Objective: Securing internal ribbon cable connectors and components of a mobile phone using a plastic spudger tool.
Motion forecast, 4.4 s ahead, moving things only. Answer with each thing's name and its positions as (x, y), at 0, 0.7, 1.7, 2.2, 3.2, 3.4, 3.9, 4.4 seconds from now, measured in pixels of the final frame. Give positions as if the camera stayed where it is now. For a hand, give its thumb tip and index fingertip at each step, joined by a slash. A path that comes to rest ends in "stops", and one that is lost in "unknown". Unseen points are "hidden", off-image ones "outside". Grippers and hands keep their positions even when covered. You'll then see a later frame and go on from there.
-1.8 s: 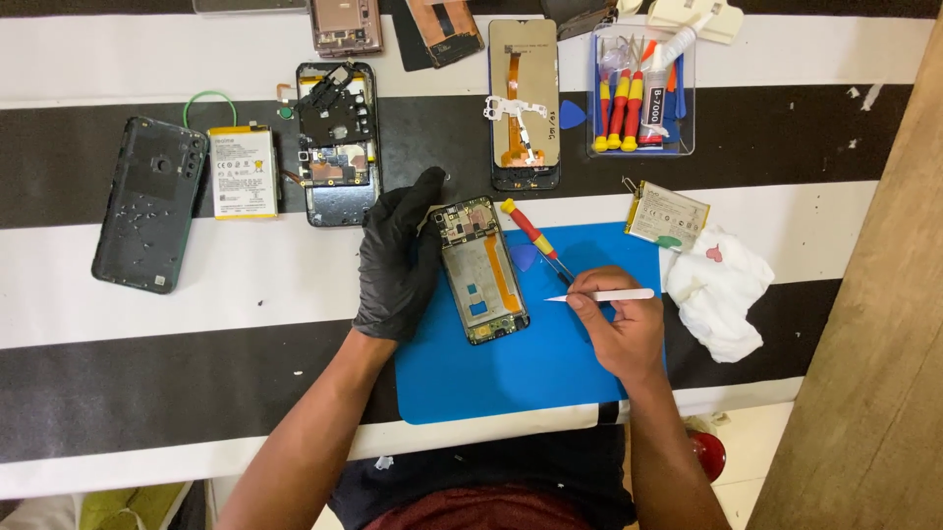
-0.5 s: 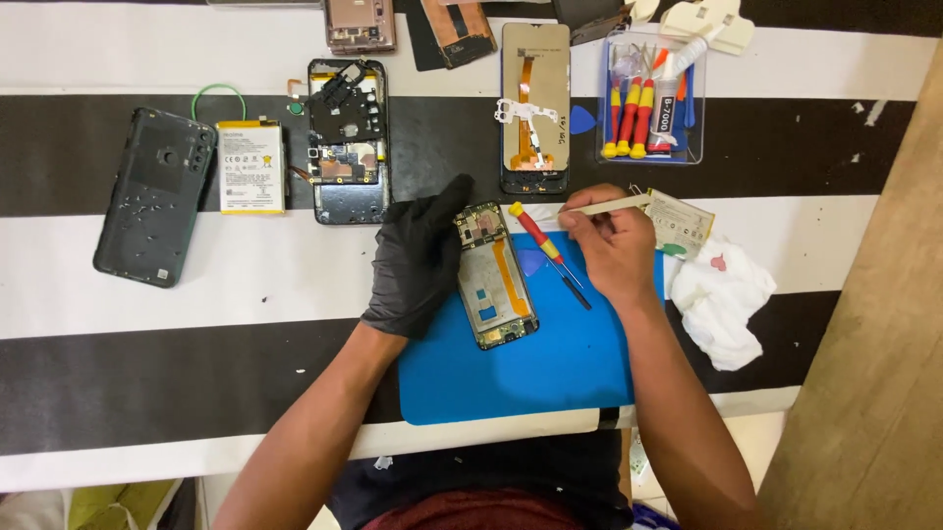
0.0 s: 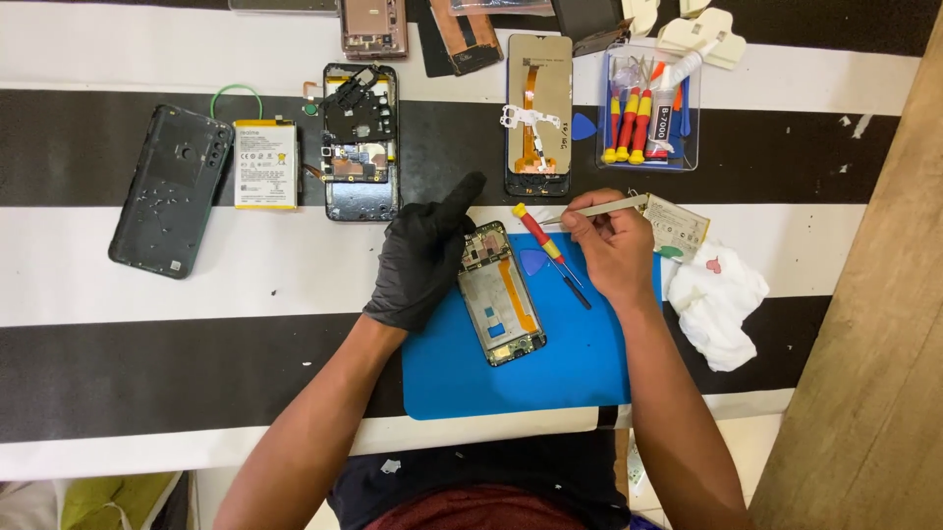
metal tweezers: (598, 209) (596, 211) (601, 201) (599, 203) (656, 222) (642, 265) (618, 284) (648, 253)
red and yellow screwdriver: (547, 243) (547, 243) (547, 243) (547, 243) (547, 243) (547, 243) (550, 240) (572, 223)
left hand: (460, 233)/(478, 182) (460, 227)/(476, 182) (452, 214)/(466, 185) (451, 217)/(468, 187) (454, 215)/(470, 191) stops
right hand: (568, 209)/(573, 209) (566, 210)/(569, 210) (572, 198)/(572, 200) (571, 201)/(570, 202) (624, 221)/(628, 219) (604, 262)/(615, 254) (595, 272)/(600, 271) (627, 242)/(630, 254)

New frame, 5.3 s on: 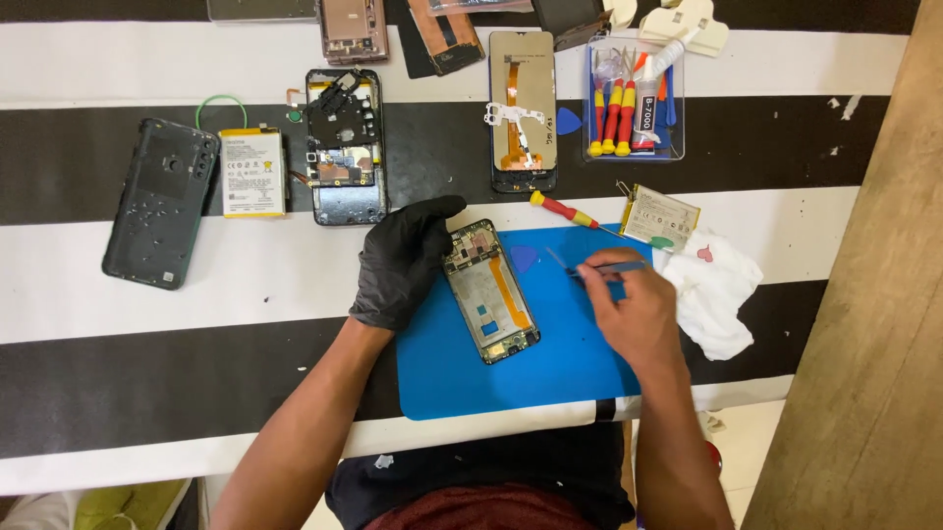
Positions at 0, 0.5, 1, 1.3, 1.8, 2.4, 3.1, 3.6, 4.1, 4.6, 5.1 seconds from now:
metal tweezers: (610, 268) (629, 266) (575, 226) (565, 232) (547, 237) (542, 240) (542, 246) (540, 245) (533, 255) (543, 293) (572, 296)
small black screwdriver: (569, 269) (586, 258) hidden hidden hidden (593, 268) stops
left hand: (441, 222)/(456, 197) (442, 222)/(457, 198) (440, 224)/(456, 199) (443, 225)/(455, 199) (458, 242)/(462, 201) (456, 242)/(467, 214) stops
right hand: (585, 264)/(594, 266) (599, 264)/(604, 262) (542, 231)/(549, 225) (536, 236)/(543, 231) (523, 236)/(526, 234) (520, 234)/(524, 235) (519, 237)/(523, 237) (518, 239)/(521, 238) (515, 246)/(519, 250) (525, 275)/(528, 290) (544, 283)/(549, 285)

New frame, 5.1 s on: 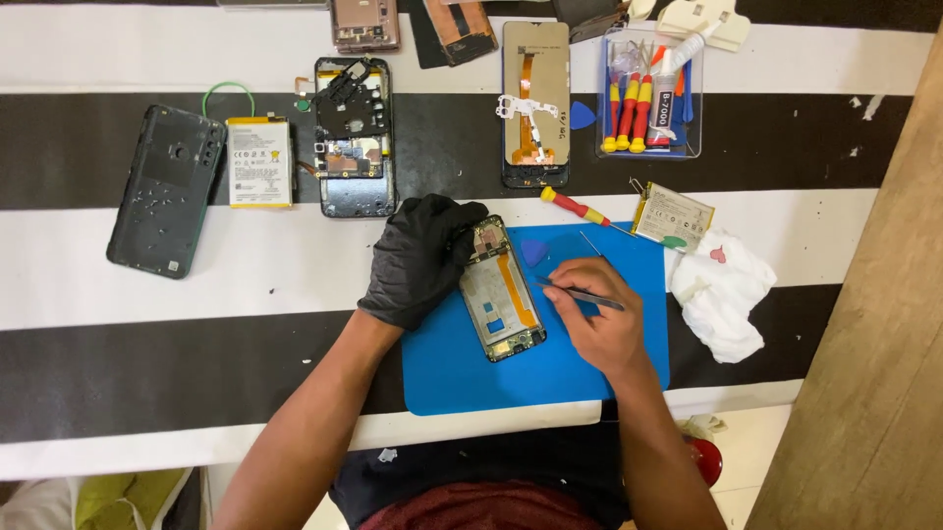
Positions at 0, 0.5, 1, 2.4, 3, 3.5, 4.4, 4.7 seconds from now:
metal tweezers: (582, 294) (589, 284) (587, 287) (563, 259) (561, 262) (567, 258) (562, 262) (568, 255)
right hand: (553, 281)/(558, 282) (558, 273)/(564, 276) (555, 275)/(559, 278) (543, 257)/(538, 263) (541, 257)/(535, 265) (546, 253)/(542, 261) (542, 259)/(538, 266) (549, 251)/(543, 258)

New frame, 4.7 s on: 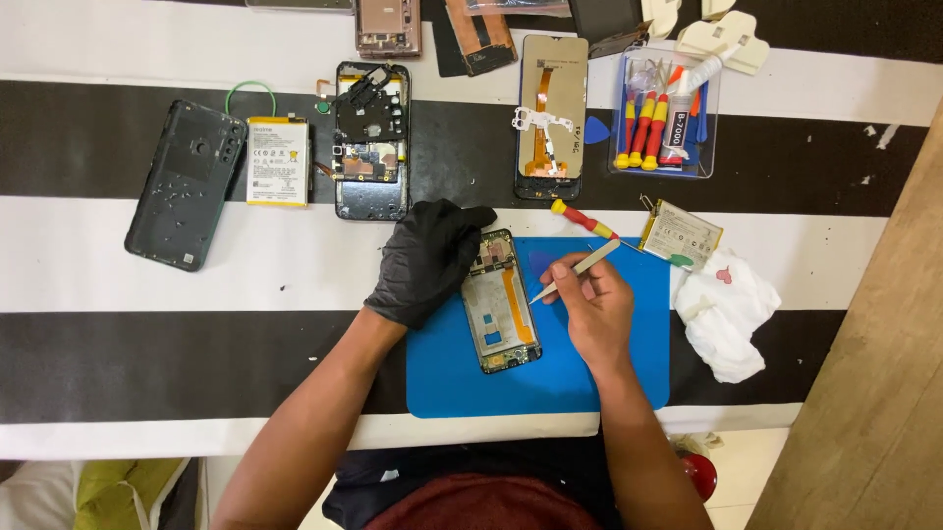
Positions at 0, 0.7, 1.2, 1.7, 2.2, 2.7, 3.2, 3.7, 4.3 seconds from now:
metal tweezers: (575, 271) (561, 224) (566, 226) (565, 233) (565, 235) (565, 237) (565, 236) (568, 239) (563, 244)
left hand: (474, 236)/(488, 215) (482, 248)/(499, 215) (486, 250)/(498, 221) (486, 249)/(499, 220) (485, 250)/(495, 224) (457, 243)/(469, 229) (452, 253)/(467, 231) (487, 281)/(487, 213) (479, 277)/(482, 217)
right hand: (556, 266)/(550, 272) (534, 229)/(541, 226) (539, 225)/(545, 225) (533, 227)/(542, 230) (530, 225)/(537, 232) (531, 227)/(536, 233) (534, 229)/(542, 230) (538, 235)/(548, 235) (538, 240)/(547, 239)

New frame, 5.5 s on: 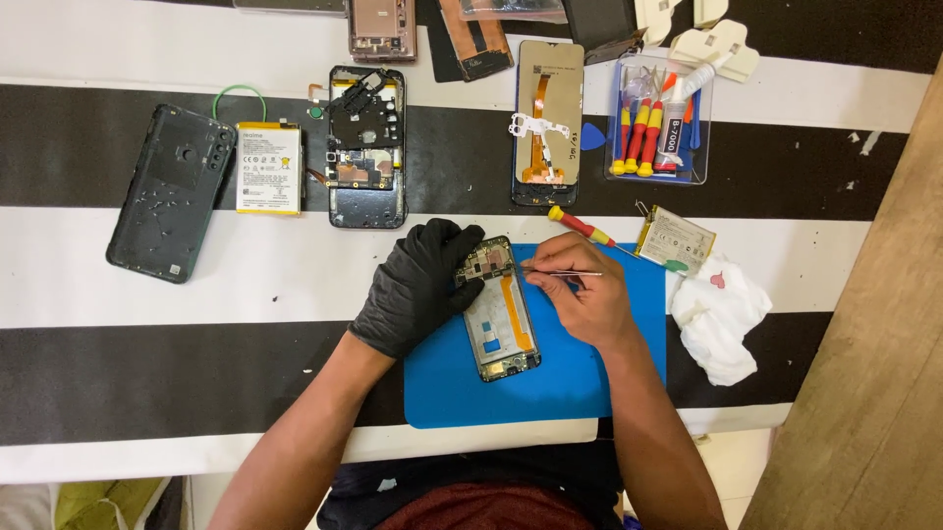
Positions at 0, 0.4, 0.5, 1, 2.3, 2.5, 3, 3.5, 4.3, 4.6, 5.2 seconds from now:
metal tweezers: (560, 272) (558, 277) (557, 283) (565, 287) (544, 309) (545, 310) (544, 309) (546, 309) (545, 307) (547, 310) (562, 304)
right hand: (529, 270)/(536, 266) (528, 271)/(532, 272) (530, 272)/(531, 275) (540, 280)/(550, 284) (520, 293)/(530, 303) (522, 293)/(530, 304) (520, 292)/(526, 302) (520, 295)/(528, 305) (522, 294)/(529, 300) (519, 297)/(528, 306) (533, 287)/(546, 290)

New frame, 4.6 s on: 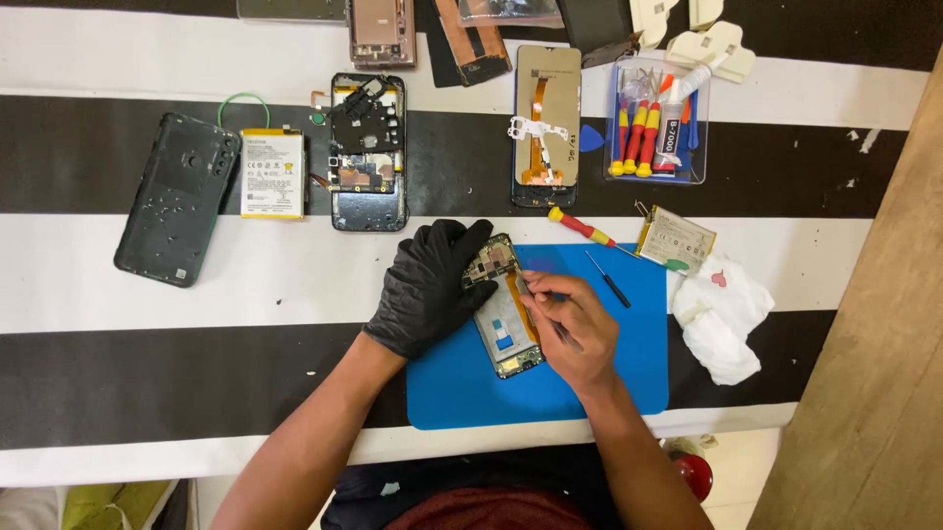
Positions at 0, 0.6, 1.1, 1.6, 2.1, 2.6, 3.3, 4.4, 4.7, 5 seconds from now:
metal tweezers: (548, 311) (563, 304) (555, 281) (553, 267) (537, 245) (534, 238) (531, 249) (537, 249) stops
left hand: (489, 284)/(487, 220) (486, 281)/(479, 220) (451, 269)/(479, 249) (438, 252)/(473, 232) (462, 311)/(433, 252) (471, 311)/(446, 255) stops
right hand: (520, 298)/(529, 307) (534, 287)/(546, 291) (530, 279)/(534, 270) (531, 260)/(535, 251) (510, 244)/(507, 237) (508, 236)/(506, 240) (506, 245)/(504, 246) stops

